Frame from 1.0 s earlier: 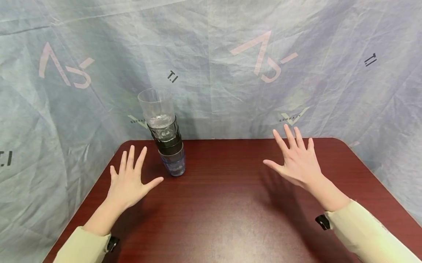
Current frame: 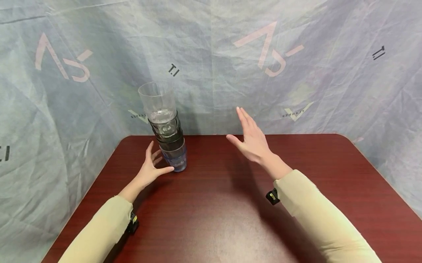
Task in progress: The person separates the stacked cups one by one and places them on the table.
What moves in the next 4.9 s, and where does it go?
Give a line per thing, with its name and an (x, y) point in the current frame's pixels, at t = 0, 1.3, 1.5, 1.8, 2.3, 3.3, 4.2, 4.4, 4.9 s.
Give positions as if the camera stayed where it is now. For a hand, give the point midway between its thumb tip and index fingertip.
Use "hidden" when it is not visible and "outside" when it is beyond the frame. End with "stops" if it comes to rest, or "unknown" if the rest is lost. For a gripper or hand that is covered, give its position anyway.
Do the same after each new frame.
clear round cup: (157, 100) (157, 100) (157, 100) (157, 100) (157, 100) (173, 86) (219, 129) (222, 138) (221, 148)
left hand: (162, 153) (172, 152) stops
right hand: (232, 121) (173, 92) (170, 93) (166, 95) (162, 95) (181, 80) (224, 125) (226, 133) (224, 144)

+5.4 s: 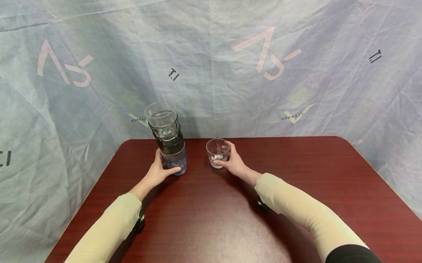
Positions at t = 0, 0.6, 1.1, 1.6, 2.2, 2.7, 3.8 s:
clear faceted cup: (162, 118) (162, 118) (162, 118) (162, 118) (161, 118) (161, 118) (175, 103)
right hand: (220, 151) (221, 130) (201, 109) (175, 112) (166, 113) (166, 112) (182, 95)

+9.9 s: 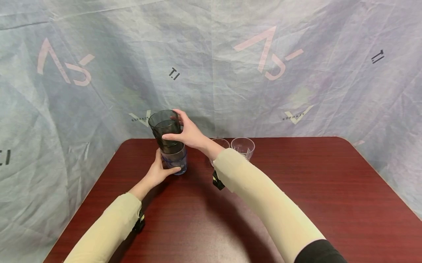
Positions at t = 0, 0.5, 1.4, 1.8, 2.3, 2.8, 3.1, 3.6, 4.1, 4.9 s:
dark green translucent cup: (166, 127) (166, 127) (167, 111) (182, 109) (213, 114) (243, 117) (256, 122) (272, 132) (272, 145) (268, 151)
right hand: (169, 122) (169, 122) (173, 107) (188, 105) (218, 110) (247, 114) (261, 119) (277, 129) (276, 143) (272, 149)

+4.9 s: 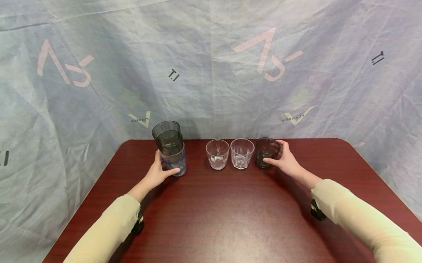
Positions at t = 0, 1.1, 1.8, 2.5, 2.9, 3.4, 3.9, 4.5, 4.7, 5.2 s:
smoky gray faceted cup: (167, 137) (167, 137) (167, 137) (168, 137) (168, 137) (168, 134) (169, 125) (198, 121) (212, 121) (243, 122)
right hand: (272, 150) (226, 125) (187, 129) (172, 133) (171, 133) (171, 131) (175, 122) (203, 119) (215, 119) (248, 121)

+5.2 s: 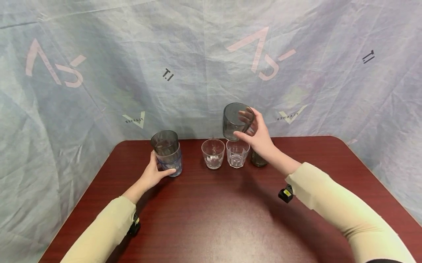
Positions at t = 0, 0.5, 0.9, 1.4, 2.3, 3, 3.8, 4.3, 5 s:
smoky gray faceted cup: (238, 121) (267, 125) (289, 130) (295, 143) (286, 152) stops
right hand: (242, 120) (271, 123) (293, 128) (300, 141) (291, 150) (297, 139) (221, 128) (189, 136) (169, 139)

